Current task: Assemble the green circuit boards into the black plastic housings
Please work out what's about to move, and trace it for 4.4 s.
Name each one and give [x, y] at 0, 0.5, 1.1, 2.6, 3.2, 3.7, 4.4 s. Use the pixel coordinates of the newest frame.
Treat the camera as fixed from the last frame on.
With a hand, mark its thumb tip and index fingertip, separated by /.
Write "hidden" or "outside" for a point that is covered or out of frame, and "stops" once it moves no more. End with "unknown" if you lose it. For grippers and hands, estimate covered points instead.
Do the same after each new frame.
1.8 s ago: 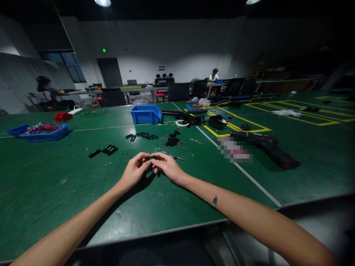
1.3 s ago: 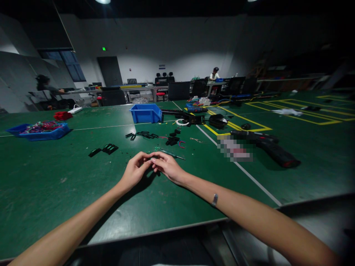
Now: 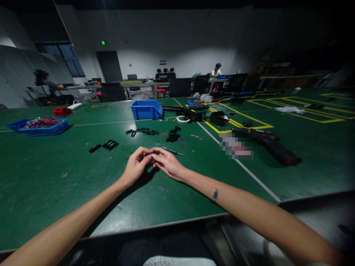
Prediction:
right hand: [152, 156]/[151, 152] [152, 157]/[151, 151] [152, 157]/[152, 153] [152, 158]/[149, 156] [152, 159]/[149, 157] [152, 159]/[149, 158] [155, 156]/[152, 159]

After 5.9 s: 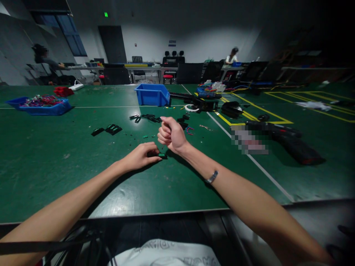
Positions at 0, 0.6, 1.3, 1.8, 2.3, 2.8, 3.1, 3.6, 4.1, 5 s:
black plastic housing with green circuit board: [161, 155] [161, 156] [161, 156] [161, 156] [156, 148] [157, 151] [156, 152] [159, 155] [160, 157] [160, 158]
green-handled screwdriver: [169, 134] [165, 140] [162, 138] [180, 129] [182, 131] [178, 132] [176, 133] [173, 137] [164, 142] [160, 141]
left hand: [162, 160]/[158, 158] [162, 160]/[161, 156] [162, 160]/[160, 158] [162, 160]/[159, 157] [159, 151]/[161, 148] [159, 154]/[160, 152] [159, 155]/[159, 154] [161, 157]/[157, 157] [161, 160]/[159, 161] [161, 160]/[160, 160]
right hand: [160, 117]/[171, 132] [154, 127]/[166, 140] [148, 131]/[160, 144] [174, 116]/[180, 133] [188, 108]/[188, 129] [182, 111]/[183, 131] [180, 111]/[182, 132] [172, 118]/[177, 136] [156, 129]/[166, 144] [147, 134]/[160, 146]

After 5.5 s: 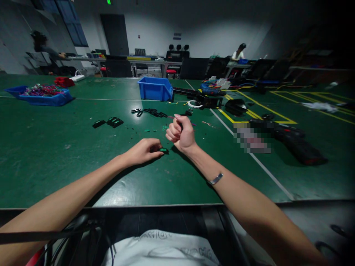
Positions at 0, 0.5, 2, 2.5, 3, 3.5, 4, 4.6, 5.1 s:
black plastic housing with green circuit board: [163, 151] [163, 151] [165, 151] [153, 130] [137, 119] [146, 130] [136, 119] [112, 103] [113, 107]
green-handled screwdriver: [178, 131] [170, 135] [168, 134] [173, 127] [163, 132] [170, 136] stops
left hand: [164, 154]/[160, 153] [165, 154]/[162, 153] [165, 153]/[167, 151] [152, 133]/[150, 133] [142, 123]/[140, 114] [150, 132]/[146, 132] [136, 118]/[135, 121] [110, 104]/[112, 102] [112, 108]/[113, 107]
right hand: [177, 111]/[184, 128] [164, 121]/[174, 136] [161, 124]/[172, 140] [167, 124]/[170, 120] [163, 133]/[162, 127] [150, 139]/[146, 130] [152, 137]/[149, 127] [151, 141]/[146, 134] [173, 120]/[170, 119]

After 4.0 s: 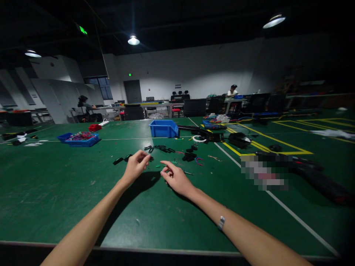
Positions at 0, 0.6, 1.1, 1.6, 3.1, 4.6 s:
black plastic housing with green circuit board: [149, 158] [132, 146] [131, 148] [132, 149] [162, 174] [163, 172]
black plastic cover frame: hidden hidden hidden [162, 148] [165, 172] [164, 171]
left hand: [150, 157]/[148, 160] [131, 147]/[131, 145] [131, 149]/[131, 148] [133, 150]/[133, 149] [162, 174]/[161, 172] [161, 172]/[163, 171]
right hand: [162, 173]/[159, 164] [162, 177]/[157, 170] [179, 157]/[177, 155] [163, 151]/[164, 150] [164, 178]/[164, 164] [165, 176]/[162, 173]

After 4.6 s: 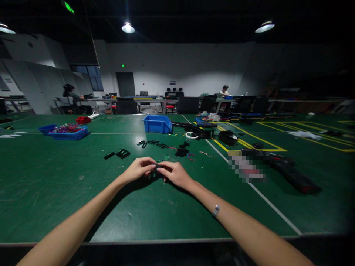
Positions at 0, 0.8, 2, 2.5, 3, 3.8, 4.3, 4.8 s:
black plastic housing with green circuit board: [157, 167] [155, 164] [157, 164] [157, 163] [157, 162] [143, 151] [128, 156] [127, 155]
black plastic cover frame: [158, 166] [156, 164] [157, 163] [157, 162] [157, 161] [143, 151] [128, 155] [127, 154]
left hand: [155, 167]/[157, 166] [155, 166]/[155, 160] [153, 161]/[152, 165] [153, 160]/[152, 167] [152, 158]/[153, 166] [143, 155]/[143, 154] [128, 158]/[127, 157] [128, 157]/[128, 153]
right hand: [159, 170]/[156, 167] [159, 171]/[156, 166] [161, 163]/[160, 169] [162, 161]/[161, 170] [163, 160]/[163, 167] [163, 160]/[159, 164] [162, 162]/[158, 166] [161, 163]/[158, 167]

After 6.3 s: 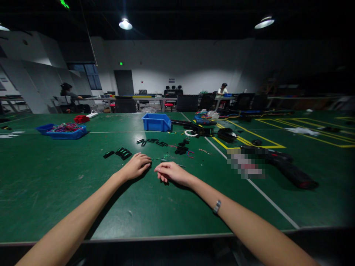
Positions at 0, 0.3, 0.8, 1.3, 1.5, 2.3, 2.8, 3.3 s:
right hand: [157, 169]/[156, 173] [157, 169]/[156, 174] [157, 169]/[157, 175] [157, 169]/[157, 175] [157, 170]/[157, 175] [182, 156]/[178, 152] stops

